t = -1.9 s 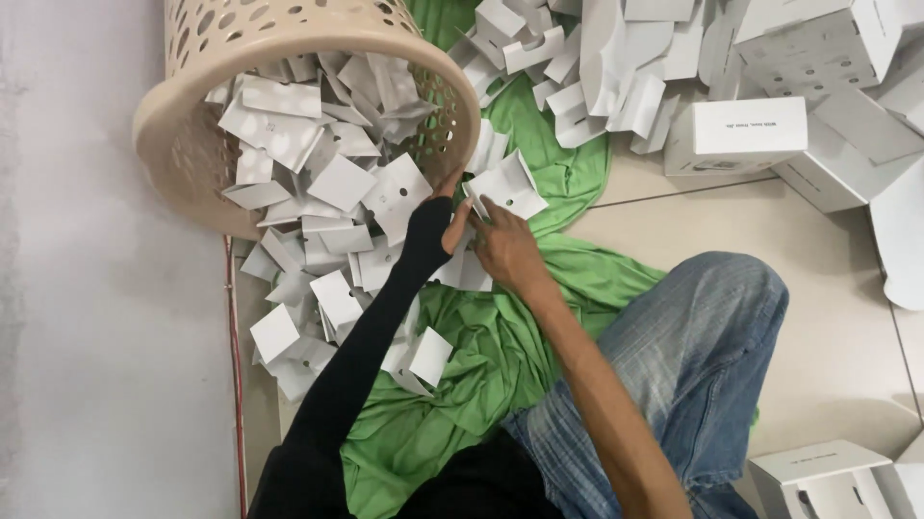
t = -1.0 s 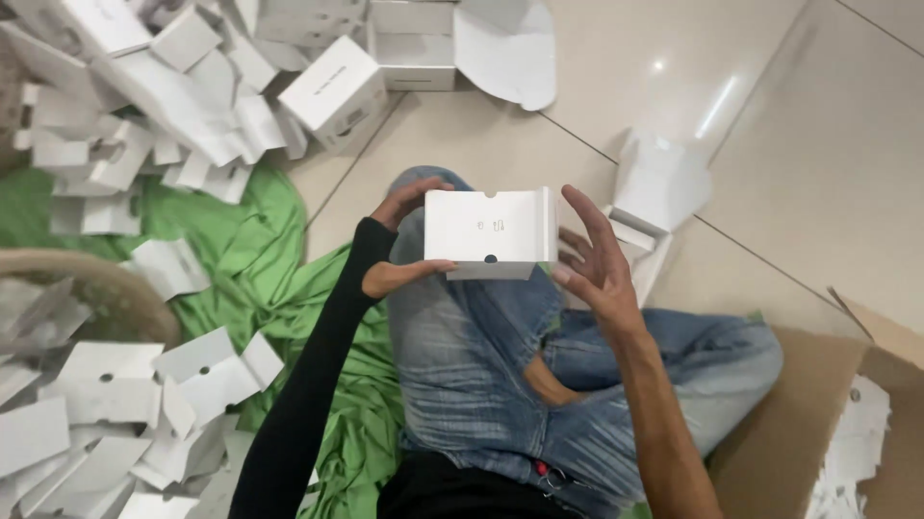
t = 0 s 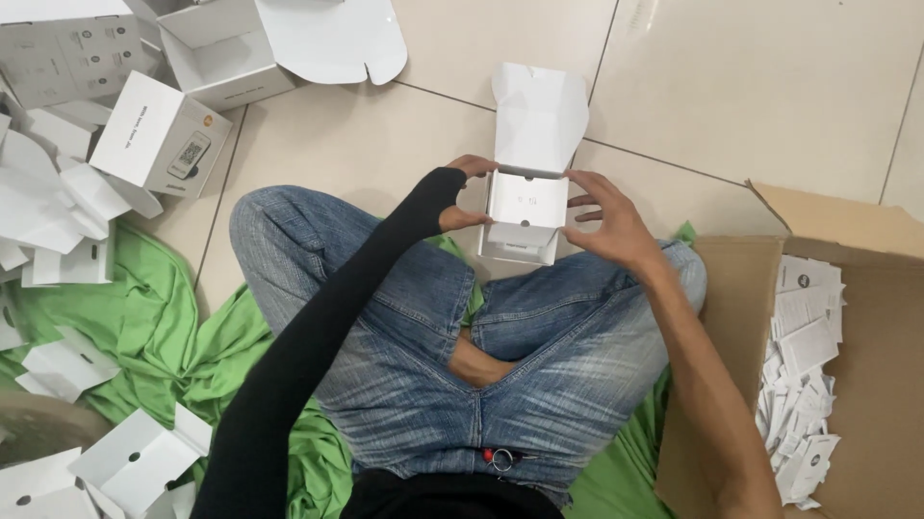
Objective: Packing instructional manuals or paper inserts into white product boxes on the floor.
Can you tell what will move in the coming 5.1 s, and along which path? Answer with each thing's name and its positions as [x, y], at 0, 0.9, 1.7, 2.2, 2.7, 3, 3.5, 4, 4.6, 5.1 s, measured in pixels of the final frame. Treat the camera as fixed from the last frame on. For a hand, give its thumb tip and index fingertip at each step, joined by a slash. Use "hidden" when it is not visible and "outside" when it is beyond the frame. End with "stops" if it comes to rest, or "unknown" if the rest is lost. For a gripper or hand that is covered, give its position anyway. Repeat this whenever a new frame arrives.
white product box with QR picture: [521, 225] [529, 219] [546, 193] [530, 201] [529, 187] [529, 197] [528, 195] [546, 191] [598, 194] [664, 93]
left hand: [494, 225]/[497, 166] [513, 218]/[503, 153] [513, 193]/[515, 129] [471, 197]/[469, 137] [502, 211]/[479, 161] [494, 253]/[478, 211] [497, 244]/[480, 210] [516, 186]/[497, 147] [556, 230]/[576, 194] [602, 202]/[612, 159]
right hand: [564, 234]/[565, 172] [538, 220]/[574, 149] [585, 192]/[589, 148] [605, 213]/[614, 164] [556, 211]/[578, 174] [550, 245]/[562, 203] [556, 244]/[570, 203] [590, 197]/[597, 162] [616, 245]/[629, 226] [607, 223]/[623, 183]

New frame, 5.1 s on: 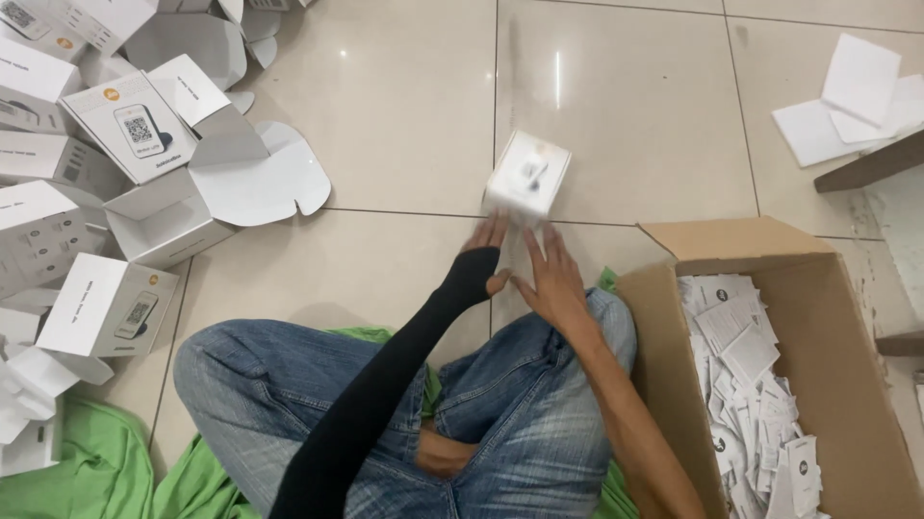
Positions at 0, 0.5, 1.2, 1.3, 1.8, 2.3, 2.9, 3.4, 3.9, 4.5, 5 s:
white product box with QR picture: [108, 306] [108, 306] [87, 327] [82, 348] [364, 255] [432, 297] [432, 295] [434, 284] [434, 294] [422, 316] [422, 316]
bunch of white paper manuals: hidden hidden hidden hidden hidden hidden hidden hidden hidden [757, 368] [740, 275]
left hand: [508, 276]/[506, 238] [417, 324]/[404, 254] [110, 371]/[4, 364] [104, 382]/[6, 378] [336, 322]/[300, 276] [413, 309]/[414, 302] [391, 309]/[339, 284] [399, 266]/[336, 224] [454, 240]/[453, 218] [612, 301]/[637, 265] [724, 288]/[719, 278]
right hand: [516, 295]/[518, 256] [452, 300]/[449, 265] [115, 377]/[83, 321] [119, 377]/[100, 313] [393, 293]/[394, 270] [466, 296]/[471, 279] [476, 291]/[479, 270] [522, 346]/[521, 310] [697, 397]/[687, 374] [763, 376]/[759, 352] [729, 353]/[764, 322]

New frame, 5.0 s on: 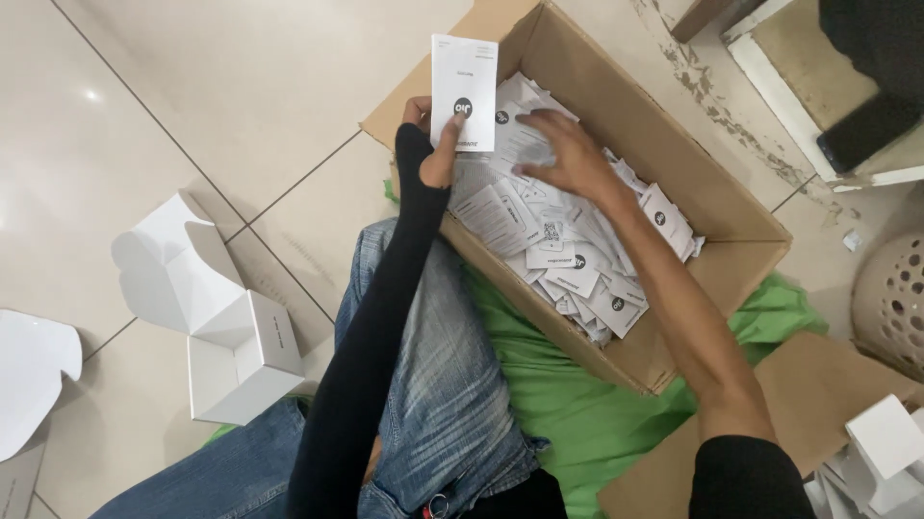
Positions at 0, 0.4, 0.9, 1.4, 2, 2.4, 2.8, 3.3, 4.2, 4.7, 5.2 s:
white product box with QR picture: [243, 355] [243, 355] [243, 355] [243, 355] [243, 355] [243, 355] [287, 348] [261, 345] [294, 353] stops
bunch of white paper manuals: [463, 95] [460, 107] [476, 118] [422, 108] [376, 224] [286, 310] [284, 336] [287, 316] [295, 344] stops
left hand: [460, 120]/[453, 112] [444, 138]/[437, 104] [456, 140]/[457, 121] [417, 139]/[404, 127] [357, 235]/[365, 216] [302, 317]/[283, 297] [283, 350]/[266, 336] [291, 313]/[263, 303] outside outside outside
right hand: [519, 169]/[522, 118] [550, 128]/[546, 126] [577, 110]/[575, 131] [484, 125]/[481, 113] [423, 215]/[395, 200] [294, 322]/[282, 267] [289, 319]/[270, 285] [278, 315]/[256, 294] outside outside outside

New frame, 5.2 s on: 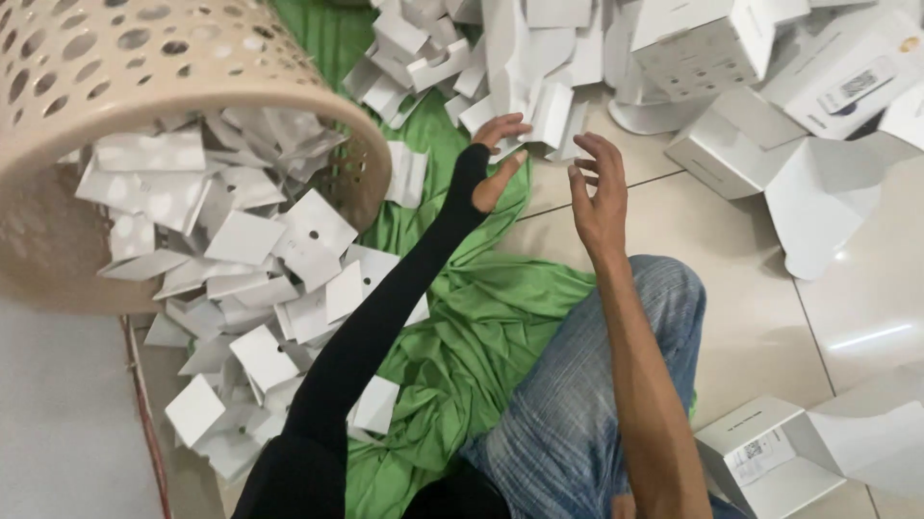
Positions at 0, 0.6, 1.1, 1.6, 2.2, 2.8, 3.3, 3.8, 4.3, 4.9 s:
folded white cardboard insert with slot: [569, 130] [626, 205] [753, 502] outside [771, 492] [771, 492] [771, 492] [771, 492] hidden hidden
folded white cardboard insert with round hole: [372, 278] [372, 278] [372, 278] [372, 278] [372, 278] [375, 283] [473, 326] [671, 463] [762, 489] [759, 491]
left hand: [515, 152]/[518, 115] [584, 277]/[599, 269] [764, 474]/[777, 445] [823, 504]/[842, 494] [796, 479]/[820, 466] [347, 269]/[341, 236] [431, 312]/[439, 252] [716, 495]/[780, 450] outside/[868, 497] [810, 518]/[869, 491]
right hand: [567, 172]/[574, 139] [614, 230]/[637, 205] outside/[788, 511] outside [829, 491]/[837, 480] [385, 335]/[384, 283] [475, 334]/[473, 300] outside outside outside

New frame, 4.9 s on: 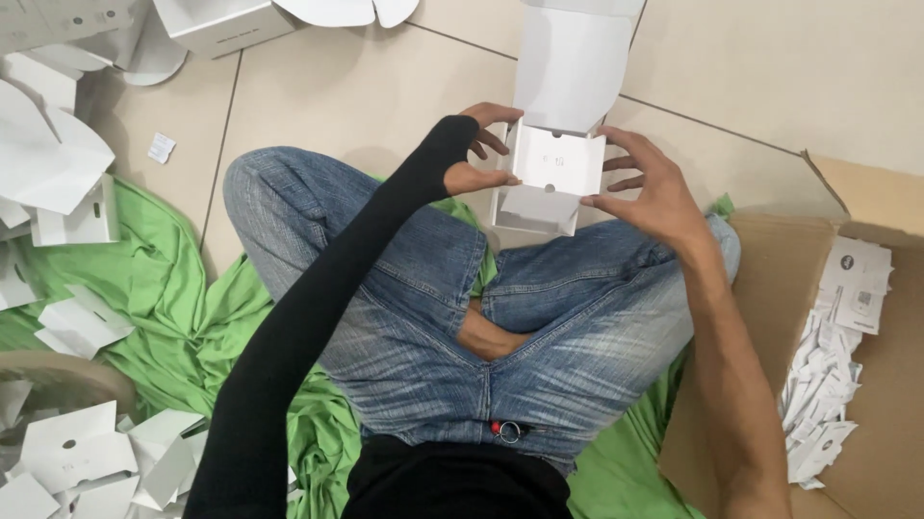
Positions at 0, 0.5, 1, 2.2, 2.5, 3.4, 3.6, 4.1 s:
white product box with QR picture: [543, 187] [540, 172] [541, 176] [531, 171] [532, 136] [533, 139] [533, 139] [554, 122]
folded white cardboard insert with round hole: [557, 163] [541, 154] [539, 166] hidden hidden hidden hidden hidden
left hand: [516, 183]/[522, 109] [519, 162]/[497, 98] [536, 156]/[525, 74] [476, 122]/[481, 106] [524, 130]/[494, 62] [497, 182]/[483, 149] [497, 183]/[483, 151] [527, 147]/[500, 96]
right hand: [585, 203]/[597, 126] [570, 163]/[608, 111] [551, 173]/[596, 95] [621, 144]/[615, 120] [566, 140]/[605, 81] [545, 203]/[564, 182] [546, 199]/[567, 169] [600, 152]/[611, 119]

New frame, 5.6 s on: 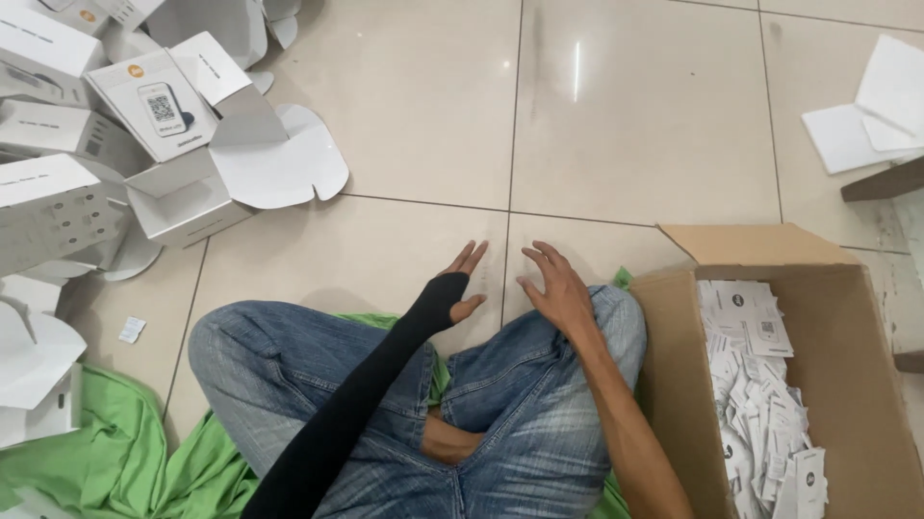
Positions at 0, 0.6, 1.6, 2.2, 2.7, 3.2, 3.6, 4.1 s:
white product box with QR picture: [49, 211] [49, 211] [335, 245] [488, 286] [495, 247] [476, 268] [457, 267] [523, 286]
left hand: [484, 300]/[483, 241] [191, 303]/[142, 247] [300, 299]/[250, 236] [464, 279]/[457, 254] [467, 217]/[446, 195] [419, 210]/[459, 220] [424, 258]/[418, 239] [533, 288]/[527, 245]
right hand: [522, 281]/[526, 249] [301, 251]/[295, 219] [355, 244]/[362, 199] [517, 279]/[511, 256] [534, 281]/[561, 262] [516, 254]/[531, 211] [463, 278]/[464, 231] [669, 338]/[688, 297]

